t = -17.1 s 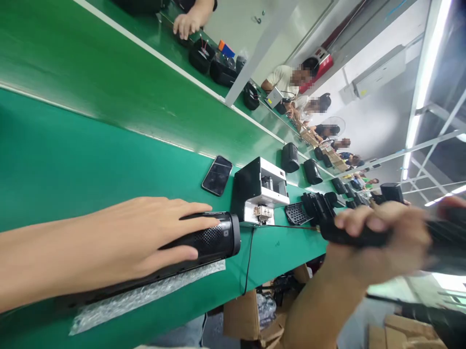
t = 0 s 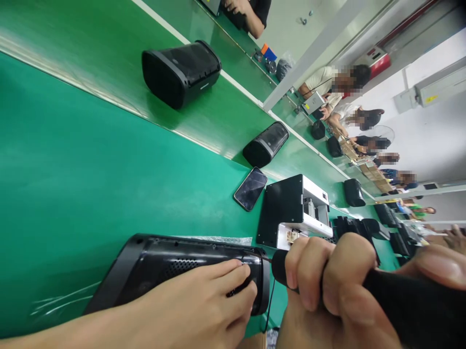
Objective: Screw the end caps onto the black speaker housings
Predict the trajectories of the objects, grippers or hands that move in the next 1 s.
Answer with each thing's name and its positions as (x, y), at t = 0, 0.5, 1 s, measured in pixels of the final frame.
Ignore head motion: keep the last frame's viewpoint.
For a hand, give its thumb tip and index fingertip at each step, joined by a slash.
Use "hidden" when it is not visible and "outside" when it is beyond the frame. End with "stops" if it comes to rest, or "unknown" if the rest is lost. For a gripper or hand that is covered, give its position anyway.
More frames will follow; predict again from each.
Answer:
left hand: (244, 319)/(248, 309) (222, 336)/(241, 313) unknown

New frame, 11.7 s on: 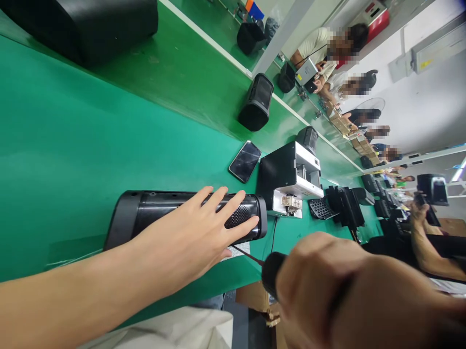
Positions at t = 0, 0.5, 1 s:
left hand: (233, 249)/(252, 218) (230, 244)/(257, 217) (213, 229)/(238, 206)

